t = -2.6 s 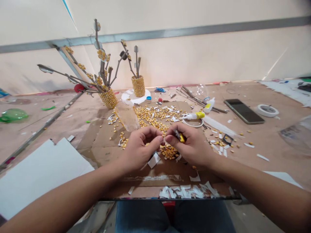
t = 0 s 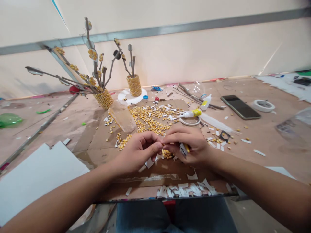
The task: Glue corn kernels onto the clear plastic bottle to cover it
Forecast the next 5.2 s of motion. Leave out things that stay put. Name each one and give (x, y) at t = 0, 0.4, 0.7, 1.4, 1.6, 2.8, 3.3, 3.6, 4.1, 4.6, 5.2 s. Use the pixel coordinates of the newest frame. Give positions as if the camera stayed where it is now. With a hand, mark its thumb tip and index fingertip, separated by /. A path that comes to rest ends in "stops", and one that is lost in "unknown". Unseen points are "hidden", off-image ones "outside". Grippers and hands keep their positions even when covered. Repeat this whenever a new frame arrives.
clear plastic bottle with a row of kernels: (122, 118) (122, 118) (134, 123) (153, 148) (154, 151) (127, 114) (120, 114) stops
yellow utility knife: (185, 149) (186, 135) (187, 131) (185, 143) (185, 146) (186, 123) (175, 140) (170, 146) (167, 145) (171, 140) (174, 145)
left hand: (168, 144)/(161, 149) (128, 121)/(116, 91) (131, 123)/(123, 96) (148, 144)/(148, 113) (149, 145)/(149, 116) (127, 115)/(117, 93) (124, 114)/(114, 97) (123, 114)/(114, 95) (128, 127)/(129, 125) (134, 146)/(135, 151) (148, 142)/(151, 144)
right hand: (167, 147)/(162, 147) (165, 140)/(168, 141) (167, 133)/(166, 134) (168, 143)/(166, 142) (169, 146)/(166, 145) (176, 126)/(179, 131) (174, 143)/(167, 143) (170, 148)/(161, 146) (166, 147)/(158, 143) (169, 142)/(162, 139) (167, 143)/(159, 139)

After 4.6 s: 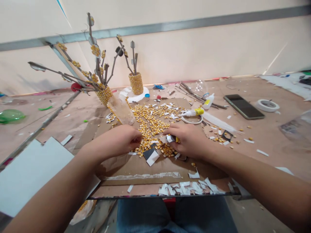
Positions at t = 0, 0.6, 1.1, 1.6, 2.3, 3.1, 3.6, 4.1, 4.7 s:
clear plastic bottle with a row of kernels: (121, 110) (121, 110) (121, 110) (121, 110) (121, 110) (121, 110) (121, 110) (123, 110) (148, 122)
yellow utility knife: (173, 138) (176, 143) (178, 151) (176, 145) (172, 145) (173, 140) (187, 148) (188, 135) (188, 133)
yellow corn kernel: hidden hidden (164, 140) (163, 141) (163, 140) (162, 142) (165, 138) (166, 132) (168, 132)
left hand: (135, 143)/(136, 148) (150, 140)/(152, 142) (169, 140)/(164, 140) (166, 139)/(161, 144) (167, 138)/(162, 145) (163, 144)/(161, 148) (170, 139)/(164, 145) (127, 111)/(112, 87) (146, 134)/(142, 102)
right hand: (170, 141)/(164, 137) (169, 141)/(161, 137) (169, 143)/(164, 143) (164, 144)/(170, 145) (163, 155)/(170, 149) (168, 144)/(177, 145) (168, 145)/(164, 142) (169, 135)/(168, 135) (170, 134)/(171, 137)

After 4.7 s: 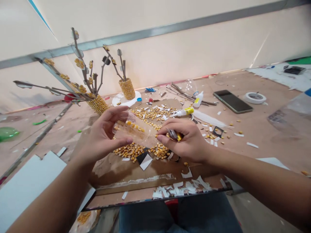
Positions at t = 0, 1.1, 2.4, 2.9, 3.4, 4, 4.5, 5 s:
clear plastic bottle with a row of kernels: (134, 129) (143, 136) (117, 121) (127, 129) (129, 133) (137, 135) hidden hidden
yellow utility knife: (175, 135) (178, 133) (172, 123) (168, 140) stops
white glue bottle with yellow label: (184, 112) (184, 112) (184, 112) (181, 112) (182, 100) (174, 97) (178, 113) (189, 120)
left hand: (134, 141)/(128, 109) (147, 152)/(134, 129) (119, 124)/(111, 100) (114, 116)/(126, 114) (121, 112)/(137, 118) (125, 117)/(138, 118) unknown
right hand: (158, 138)/(159, 141) (161, 136)/(164, 141) (164, 125)/(166, 125) (175, 115)/(171, 113) (175, 105)/(177, 101) (170, 81)/(171, 98) (170, 107)/(171, 114) (179, 118)/(174, 121)

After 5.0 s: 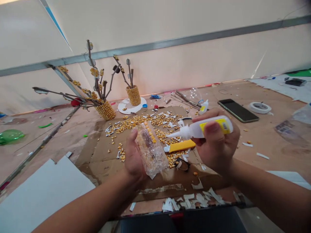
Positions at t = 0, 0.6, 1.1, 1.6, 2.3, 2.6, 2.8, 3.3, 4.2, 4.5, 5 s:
white glue bottle with yellow label: (205, 129) (194, 135) (190, 137) (189, 137) (190, 142) (186, 140) (186, 141) (191, 135) (187, 135) (184, 137) (185, 140)
right hand: (198, 127)/(189, 129) (189, 129)/(185, 134) (184, 132)/(183, 135) (182, 135)/(184, 138) (184, 148)/(182, 138) (179, 145)/(180, 138) (177, 145)/(181, 142) (184, 132)/(182, 129) (180, 138)/(183, 135) (174, 141)/(179, 136) (171, 150)/(185, 144)

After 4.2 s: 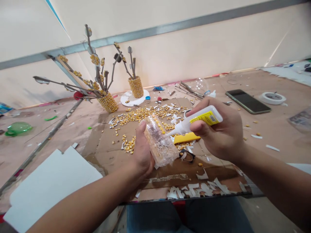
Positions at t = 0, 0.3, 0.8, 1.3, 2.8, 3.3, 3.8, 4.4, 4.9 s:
white glue bottle with yellow label: (197, 121) (194, 122) (195, 127) (196, 129) (210, 175) hidden hidden (201, 124) (199, 125)
right hand: (189, 125)/(190, 123) (181, 129)/(186, 125) (177, 139)/(191, 133) (176, 138)/(195, 137) (180, 180)/(206, 182) unknown

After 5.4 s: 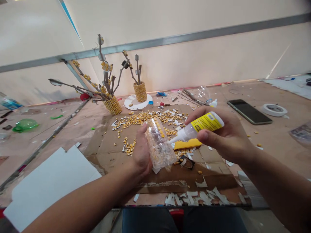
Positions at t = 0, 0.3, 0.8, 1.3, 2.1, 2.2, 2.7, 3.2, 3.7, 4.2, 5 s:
clear plastic bottle with a row of kernels: (160, 144) (172, 149) (174, 145) stops
white glue bottle with yellow label: (199, 127) (205, 125) (212, 119) (211, 119) (209, 120) (210, 120) (212, 121) (215, 121) (217, 125) (221, 118) (218, 120)
left hand: (148, 122)/(164, 127) (159, 126)/(166, 128) (163, 128)/(167, 130) (162, 128)/(168, 133) (163, 128)/(166, 130) (162, 128)/(166, 128) (160, 127)/(167, 127) (160, 128)/(166, 129) (160, 128)/(166, 128) (159, 127)/(165, 129) (160, 127)/(167, 127)
right hand: (192, 136)/(190, 128) (223, 114)/(204, 130) (204, 122)/(204, 123) (223, 119)/(205, 127) (201, 122)/(207, 126) (203, 121)/(206, 126) (208, 128)/(204, 131) (208, 128)/(208, 129) (208, 131)/(207, 130) (222, 122)/(204, 123) (213, 131)/(204, 127)

